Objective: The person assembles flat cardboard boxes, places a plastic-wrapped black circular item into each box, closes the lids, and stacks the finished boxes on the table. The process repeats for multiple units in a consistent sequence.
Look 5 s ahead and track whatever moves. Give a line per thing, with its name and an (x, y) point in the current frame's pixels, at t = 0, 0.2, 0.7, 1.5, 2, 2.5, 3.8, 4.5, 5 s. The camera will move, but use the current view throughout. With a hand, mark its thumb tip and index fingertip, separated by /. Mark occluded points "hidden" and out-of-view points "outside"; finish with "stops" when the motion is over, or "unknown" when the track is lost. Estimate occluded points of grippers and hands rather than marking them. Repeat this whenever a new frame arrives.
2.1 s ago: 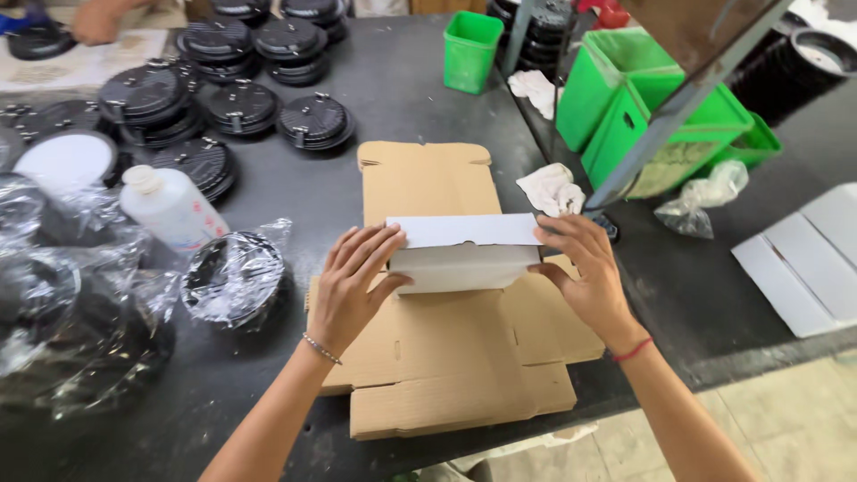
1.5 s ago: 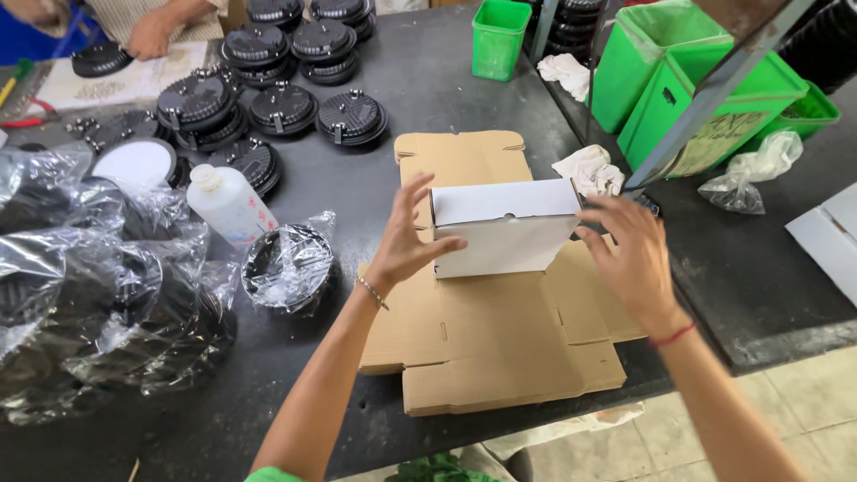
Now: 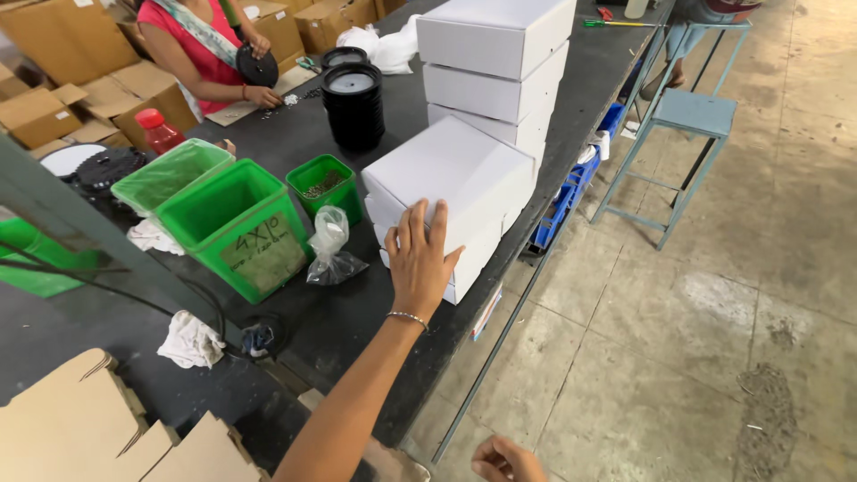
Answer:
white cardboard box: (449, 181) (436, 173) (432, 163) hidden hidden (350, 214) hidden hidden hidden
white and brown folding cardboard box: (100, 439) (100, 439) (100, 439) (100, 439) (100, 439) outside outside outside outside
left hand: (461, 250)/(442, 204) (471, 235)/(445, 188) (476, 218)/(452, 178) outside outside outside outside outside outside
right hand: (478, 459)/(482, 462) (493, 457)/(497, 459) (488, 462)/(493, 463) (368, 478)/(364, 453) (317, 451)/(335, 403) (308, 460)/(335, 403) outside (218, 428)/(223, 426) (191, 481)/(182, 451)

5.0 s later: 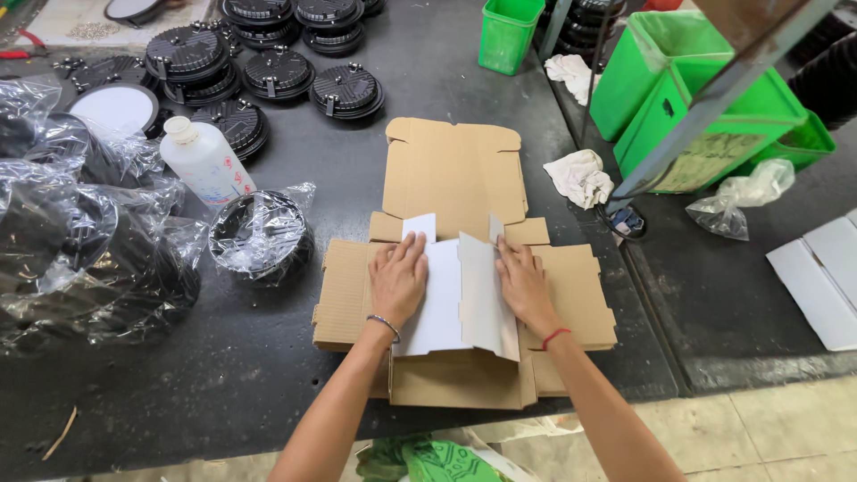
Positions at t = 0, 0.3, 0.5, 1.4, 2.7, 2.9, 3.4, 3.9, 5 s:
white and brown folding cardboard box: (455, 281) (455, 283) (456, 288) (456, 288) (468, 275) (471, 272) (475, 262) (476, 257) (455, 255)
left hand: (424, 259)/(420, 235) (425, 243)/(421, 244) (402, 221)/(409, 237) (426, 401)/(424, 359) (383, 226)/(413, 242) (379, 236)/(394, 244) (408, 258)/(401, 237) (434, 263)/(408, 237) (393, 290)/(367, 241)
right hand: (496, 266)/(501, 242) (491, 250)/(491, 247) (525, 226)/(512, 256) (488, 417)/(497, 386) (498, 370)/(480, 353) (498, 366)/(478, 349) (467, 351)/(438, 333) (461, 351)/(466, 347) (438, 345)/(448, 341)

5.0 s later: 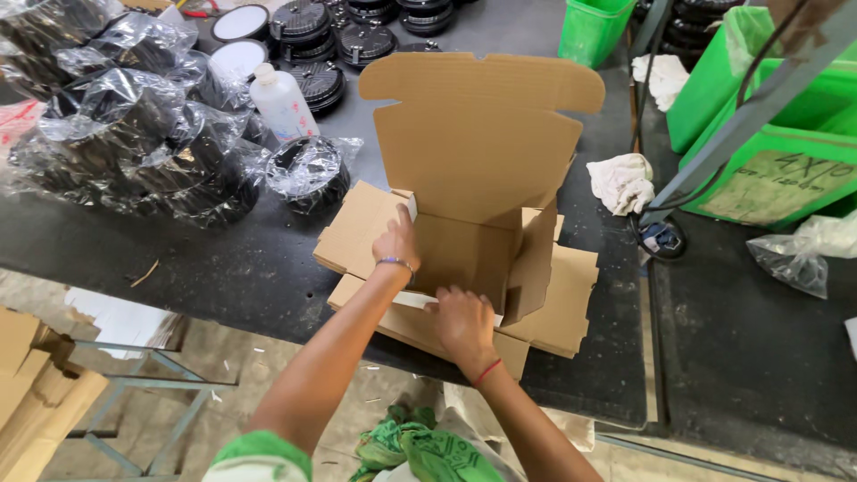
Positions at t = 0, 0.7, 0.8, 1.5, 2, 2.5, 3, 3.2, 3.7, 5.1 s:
white and brown folding cardboard box: (469, 230) (474, 231) (472, 231) (496, 231) (503, 244) (500, 242) (521, 227) (534, 229) (523, 236) (481, 199)
plastic-wrapped black round item: (308, 171) (308, 171) (308, 171) (308, 171) (308, 171) (308, 171) (308, 171) (308, 171) (336, 180) (464, 245)
left hand: (410, 251)/(397, 200) (406, 257)/(392, 211) (426, 250)/(410, 199) (536, 314)/(545, 251) (503, 276)/(510, 267) (544, 255)/(551, 259) (565, 252)/(578, 245) (482, 232)/(488, 216) (335, 172)/(326, 171) (432, 142)/(424, 117)
right hand: (429, 307)/(441, 307) (427, 306)/(442, 303) (435, 313)/(440, 291) (564, 273)/(553, 258) (503, 288)/(539, 273) (521, 309)/(556, 285) (561, 298)/(579, 287) (557, 303)/(585, 277) (556, 297)/(583, 273) (574, 166)/(598, 160)

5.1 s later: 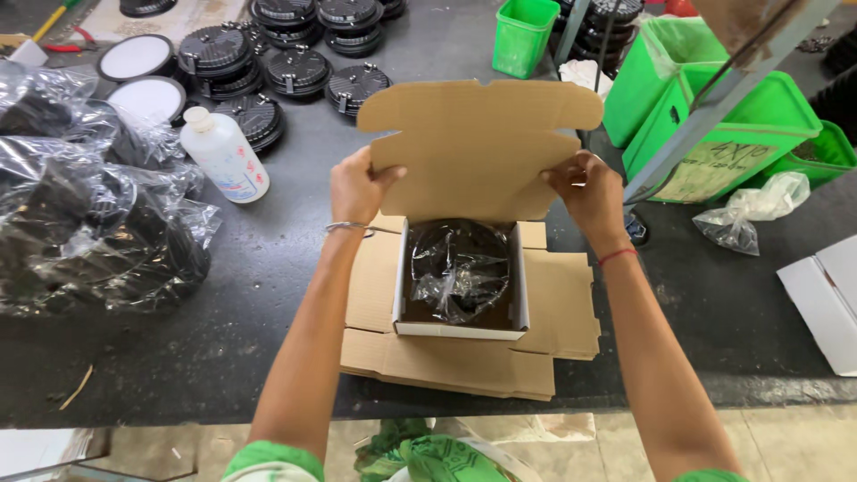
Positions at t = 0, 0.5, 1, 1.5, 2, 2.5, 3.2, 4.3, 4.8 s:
white and brown folding cardboard box: (465, 221) (471, 225) (469, 297) (468, 279) (479, 202) (481, 195) (477, 204) (558, 250) outside
left hand: (404, 171)/(390, 146) (414, 188)/(408, 160) (405, 352)/(414, 291) (404, 318)/(398, 266) (424, 187)/(410, 162) (431, 112)/(422, 128) (417, 158)/(417, 139) (510, 270)/(511, 195) outside
right hand: (548, 176)/(567, 168) (525, 200)/(539, 171) (537, 354)/(528, 291) (529, 329)/(531, 280) (552, 193)/(560, 170) (556, 134)/(559, 142) (539, 194)/(550, 155) (631, 382)/(621, 371) outside/(651, 480)

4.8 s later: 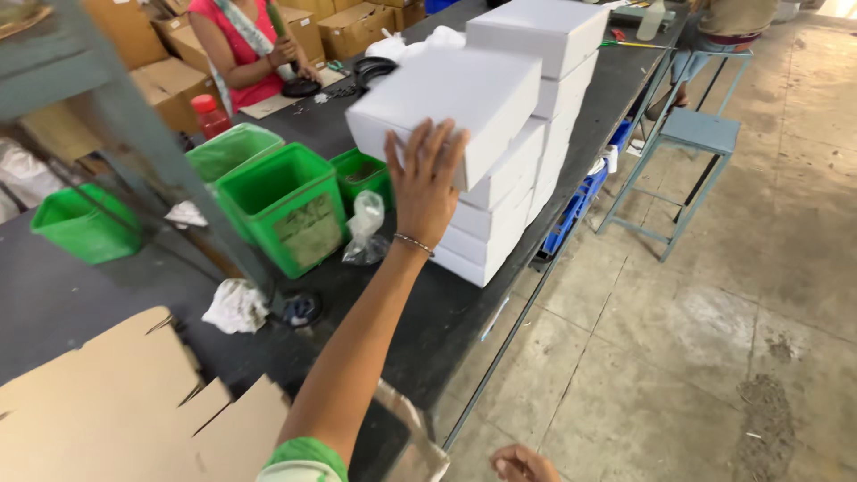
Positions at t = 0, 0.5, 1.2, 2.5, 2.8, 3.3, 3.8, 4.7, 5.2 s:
white and brown folding cardboard box: (446, 110) (464, 120) (481, 118) hidden hidden hidden hidden hidden hidden
white and brown folding cardboard box: (114, 422) (114, 422) (114, 422) (114, 422) (114, 422) outside outside outside outside
left hand: (461, 192)/(465, 135) (488, 192)/(486, 136) (431, 187)/(414, 187) outside outside outside outside outside outside

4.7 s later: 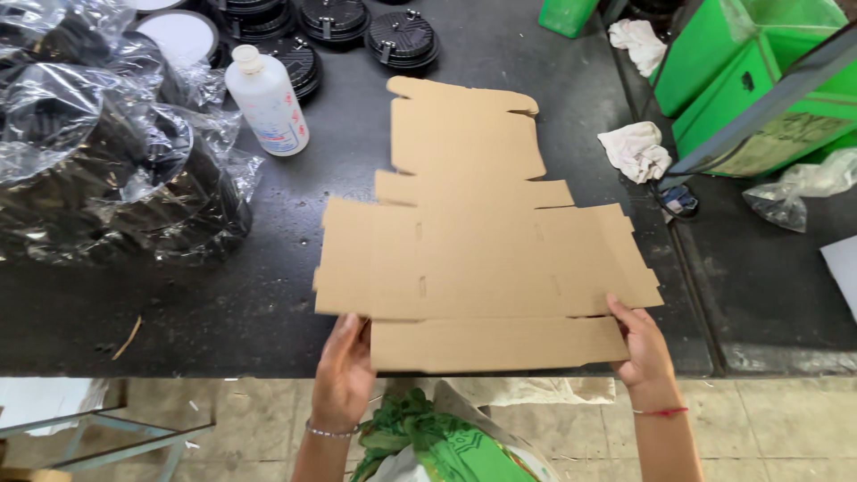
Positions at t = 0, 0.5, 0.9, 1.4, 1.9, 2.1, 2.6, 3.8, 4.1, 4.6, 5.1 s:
white and brown folding cardboard box: (479, 248) (470, 250) (468, 252) (467, 245) (468, 256) (468, 254) (469, 251) (472, 248) (475, 239) (483, 236) (484, 229)
left hand: (353, 323)/(356, 296) (487, 317)/(460, 266) (421, 255)/(394, 241) (422, 228)/(416, 203) (421, 194)/(420, 198) (382, 184)/(393, 188) (446, 382)/(440, 346) (395, 190)/(407, 191) (395, 186)/(403, 193) (403, 221)/(408, 209) (434, 243)/(415, 215)
right hand: (613, 298)/(604, 300) (502, 318)/(517, 277) (535, 264)/(518, 253) (515, 233)/(529, 210) (521, 201)/(513, 215) (550, 205)/(532, 208) (509, 379)/(510, 368) (503, 327)/(491, 316) (503, 331)/(488, 318) (474, 331)/(439, 309) (467, 338)/(478, 326)

